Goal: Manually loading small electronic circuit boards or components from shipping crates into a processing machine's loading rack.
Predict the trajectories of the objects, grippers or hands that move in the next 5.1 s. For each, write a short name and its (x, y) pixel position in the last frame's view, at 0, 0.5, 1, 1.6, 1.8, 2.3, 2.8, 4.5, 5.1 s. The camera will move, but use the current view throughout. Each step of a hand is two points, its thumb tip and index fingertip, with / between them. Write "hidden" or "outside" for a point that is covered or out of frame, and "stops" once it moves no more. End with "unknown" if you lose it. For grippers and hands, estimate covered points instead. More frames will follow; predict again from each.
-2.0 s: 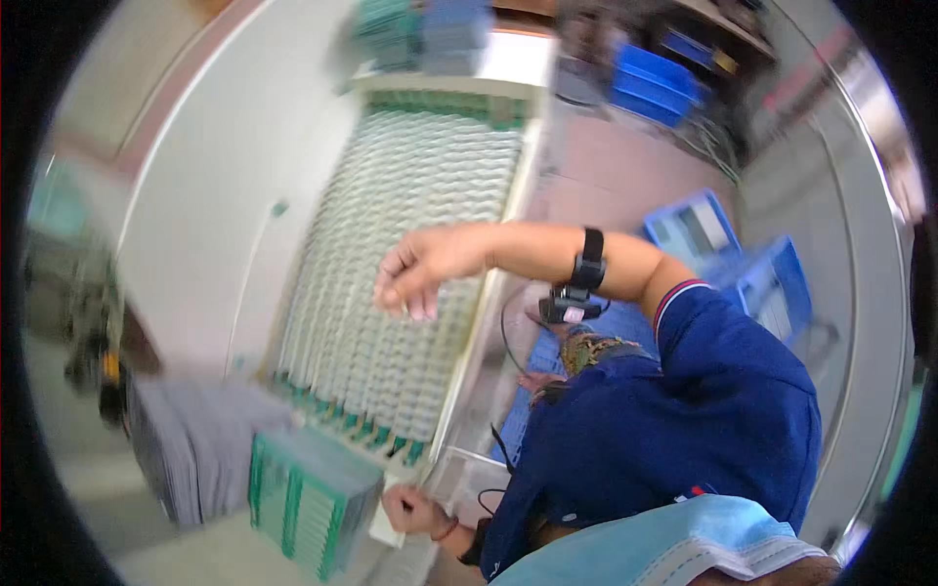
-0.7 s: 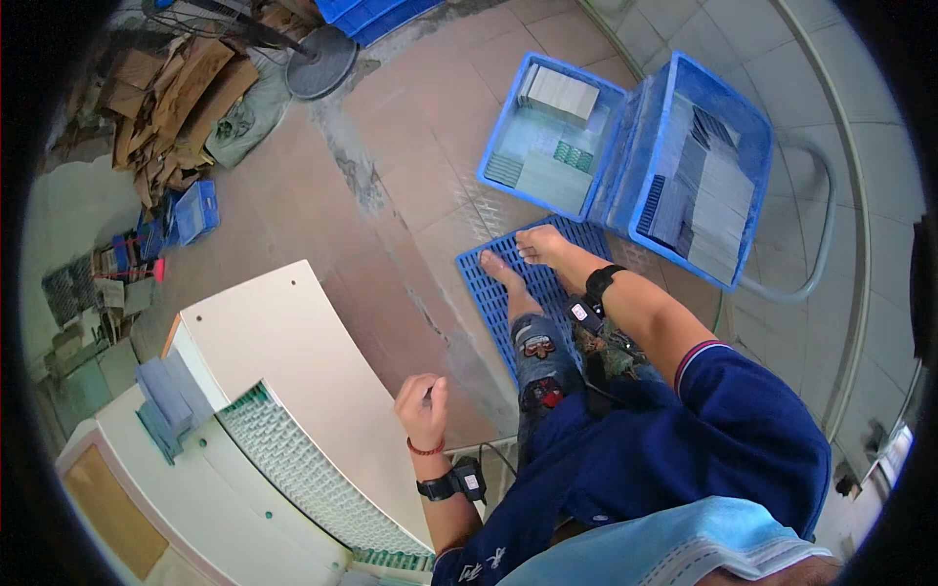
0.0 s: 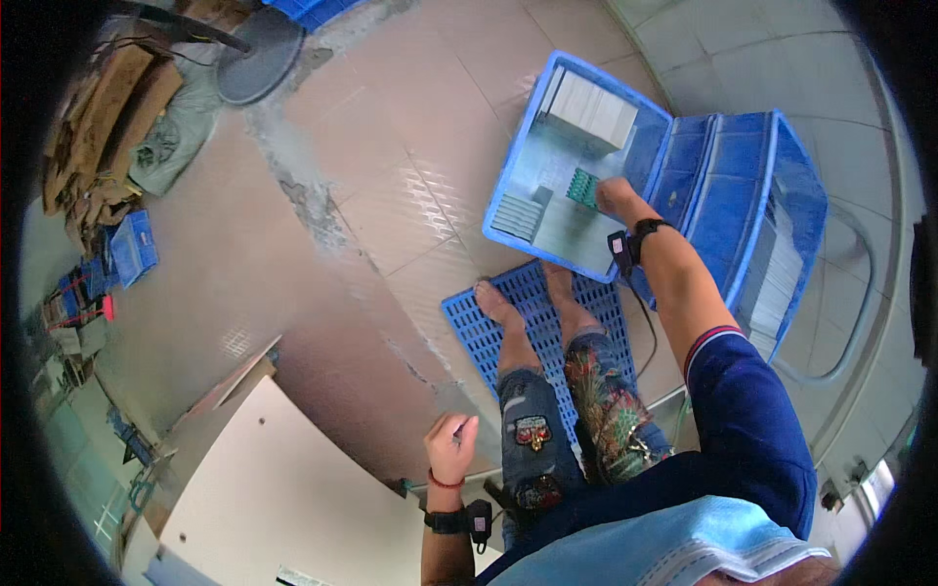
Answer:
small green circuit board bunch: (583, 188) (586, 198) (587, 203) (579, 175) (534, 241) (478, 337) (488, 347) (494, 348) (499, 349)
left hand: (474, 424)/(469, 427) (505, 387)/(504, 389) (509, 365)/(509, 368) (494, 334)/(490, 331) (494, 321)/(478, 305) (468, 348)/(464, 332) (477, 357)/(473, 342) (485, 357)/(484, 344) (489, 358)/(486, 346)
right hand: (596, 188)/(600, 192) (597, 195)/(595, 181) (597, 200)/(594, 186) (594, 179)/(601, 171) (552, 242)/(555, 237) (520, 234)/(532, 208) (503, 237)/(513, 192) (510, 209)/(516, 183) (500, 227)/(516, 184)

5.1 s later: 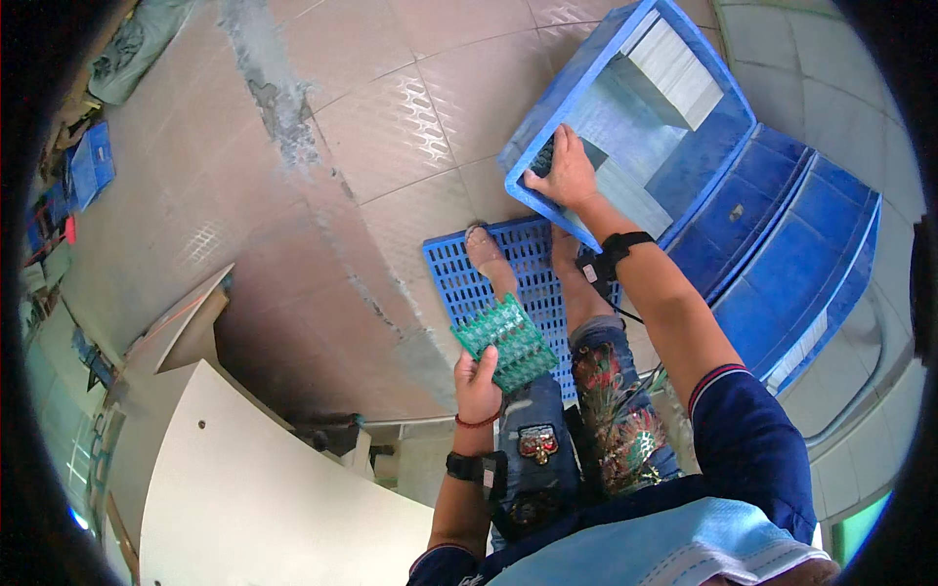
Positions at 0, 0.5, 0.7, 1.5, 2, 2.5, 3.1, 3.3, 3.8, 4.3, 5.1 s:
small green circuit board bunch: (506, 343) (504, 342) (501, 342) (506, 340) (508, 337) (495, 341) (497, 342) (499, 339) (498, 334) (501, 334) (486, 312)
green circuit board bundle with jagged edges: (547, 154) (562, 140) (559, 141) (549, 151) (545, 149) (558, 143) (560, 143) (559, 141) (551, 147) (578, 123) (623, 118)
left hand: (492, 353)/(490, 334) (490, 352)/(490, 334) (487, 353)/(487, 335) (490, 351)/(490, 333) (491, 349)/(491, 328) (480, 353)/(480, 334) (484, 351)/(484, 333) (483, 349)/(485, 329) (485, 345)/(486, 324) (489, 343)/(490, 324) (473, 325)/(470, 306)
right hand: (530, 175)/(565, 127) (549, 146)/(573, 106) (546, 146)/(569, 108) (533, 180)/(564, 120) (524, 183)/(562, 123) (553, 154)/(571, 110) (571, 160)/(568, 102) (573, 152)/(566, 114) (576, 143)/(567, 126) (611, 127)/(603, 114) (653, 136)/(655, 112)

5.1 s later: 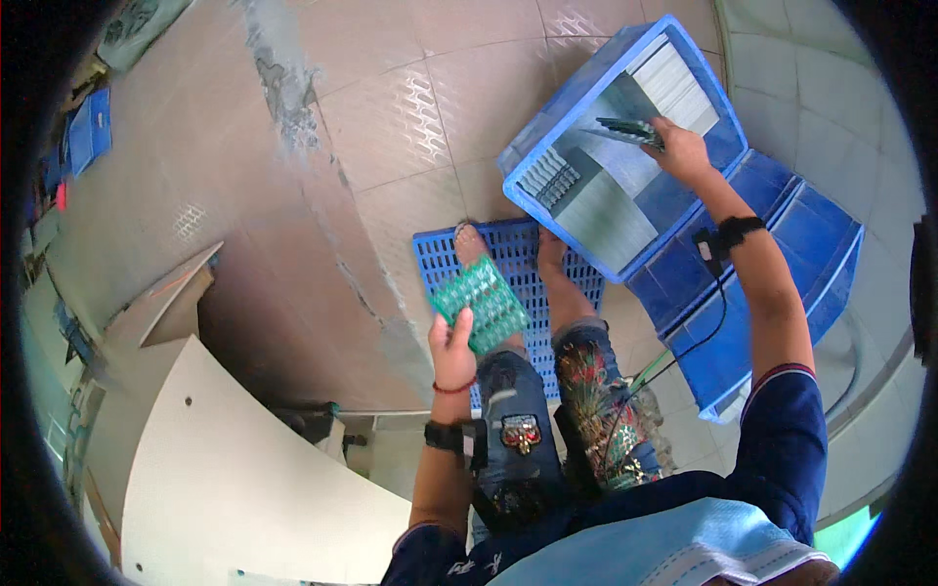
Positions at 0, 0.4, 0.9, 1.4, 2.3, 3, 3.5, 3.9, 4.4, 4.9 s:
small green circuit board bunch: (479, 305) (499, 280) (529, 321) hidden hidden hidden hidden hidden hidden hidden
green circuit board bundle with jagged edges: (624, 132) (611, 294) (548, 321) (507, 337) (507, 351) stops
left hand: (466, 316)/(464, 298) (488, 283)/(491, 266) (553, 340)/(547, 304) (515, 365)/(509, 327) (513, 378)/(505, 336) (514, 380)/(508, 340) (514, 379)/(508, 337) (513, 378)/(507, 335) stops
right hand: (650, 151)/(655, 129) (656, 311)/(638, 268) (577, 342)/(584, 298) (569, 201)/(565, 176) (550, 191)/(532, 174) (544, 190)/(533, 173) (548, 188)/(534, 166) (549, 188)/(537, 168) (547, 183)/(532, 165) (551, 185)/(537, 173)

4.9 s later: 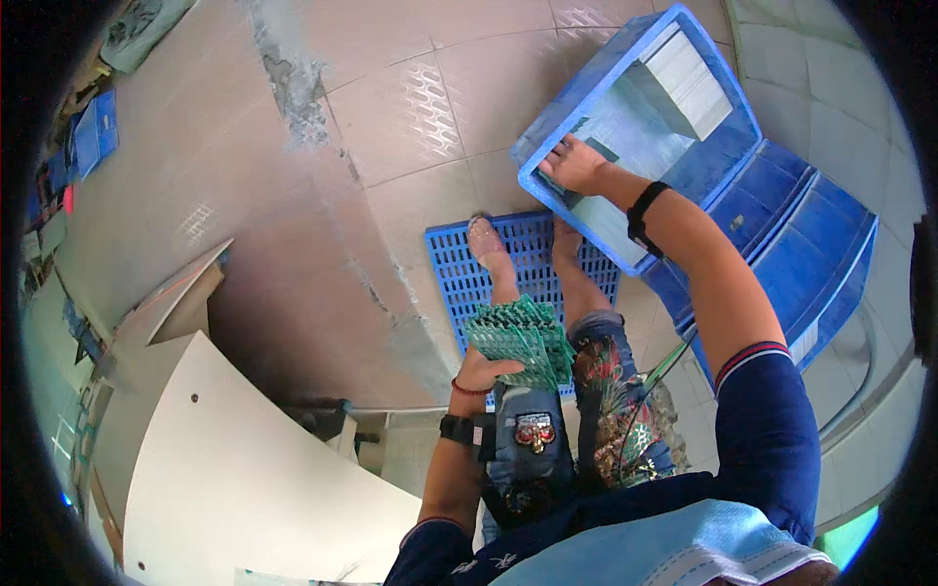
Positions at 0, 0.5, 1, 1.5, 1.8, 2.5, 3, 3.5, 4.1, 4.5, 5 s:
green circuit board bundle with jagged edges: (520, 341) (496, 373) (482, 500) (446, 521) outside hidden hidden outside hidden hidden hidden
thick stack of green circuit boards: (557, 176) (605, 269) outside outside outside hidden hidden hidden hidden hidden hidden
left hand: (521, 372)/(516, 325) (491, 397)/(494, 347) (490, 497)/(471, 450) (466, 510)/(428, 482) outside outside outside outside unknown
right hand: (561, 178)/(547, 165) (646, 219)/(633, 182) (653, 430)/(702, 356) (538, 479)/(567, 395) outside/(425, 564) unknown

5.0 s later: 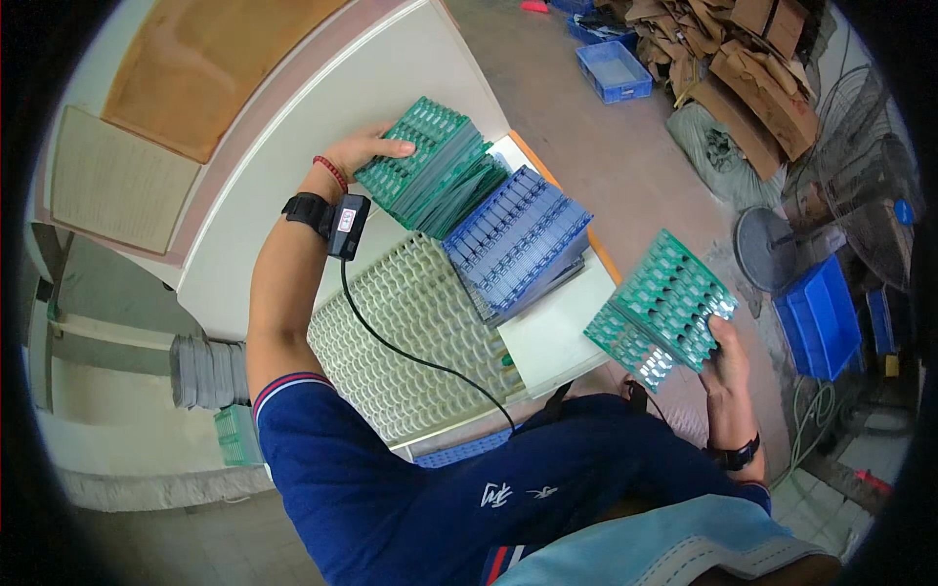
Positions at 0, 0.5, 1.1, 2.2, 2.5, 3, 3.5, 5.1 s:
thick stack of green circuit boards: (663, 306) (650, 297) (620, 308) (562, 331) (569, 346) (402, 101) (412, 123) (404, 133)
left hand: (413, 147)/(422, 140) (412, 146)/(419, 134) (534, 411)/(488, 336) (581, 374)/(515, 316) (579, 383)/(532, 333) (337, 100)/(373, 121) (345, 113)/(375, 117) (483, 391)/(475, 364)
right hand: (720, 322)/(698, 303) (705, 307)/(683, 288) (662, 345)/(664, 265) (597, 363)/(581, 266) (607, 376)/(595, 297) (404, 72)/(418, 90) (375, 72)/(432, 72) (693, 347)/(687, 344)

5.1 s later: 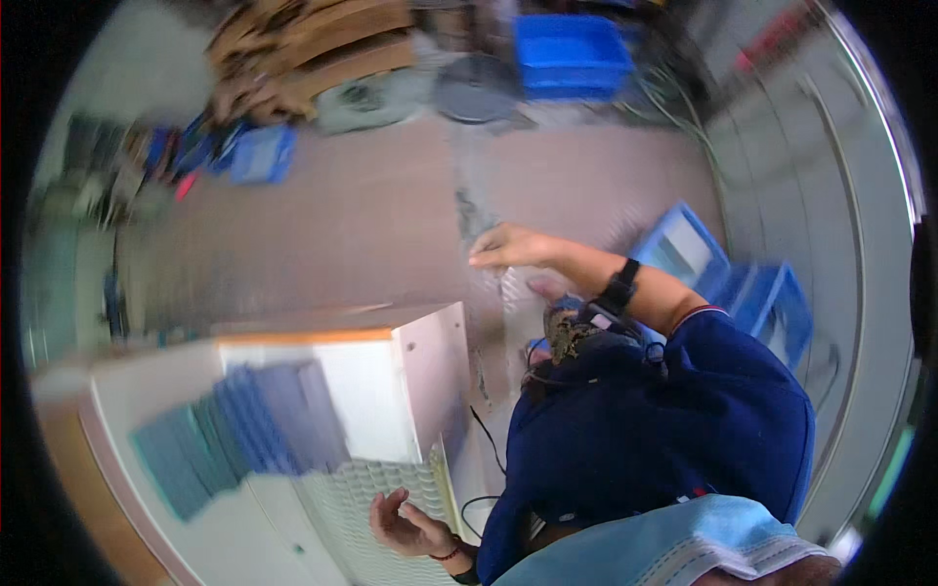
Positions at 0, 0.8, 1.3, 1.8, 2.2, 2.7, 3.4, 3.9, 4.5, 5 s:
left hand: (400, 511)/(372, 507) (396, 429)/(372, 420) (418, 426)/(393, 423) (423, 447)/(411, 451) (414, 480)/(412, 490) (397, 463)/(385, 477) (412, 439)/(393, 463) (477, 483)/(464, 495) (475, 496)/(461, 503) (497, 523)/(492, 526)
right hand: (470, 267)/(471, 267) (503, 326)/(501, 334) (466, 296)/(468, 303) (399, 236)/(403, 241) (383, 232)/(389, 235) (344, 228)/(343, 231) (158, 454)/(124, 474) (164, 473)/(137, 509) (284, 397)/(225, 432) (293, 400)/(227, 431)

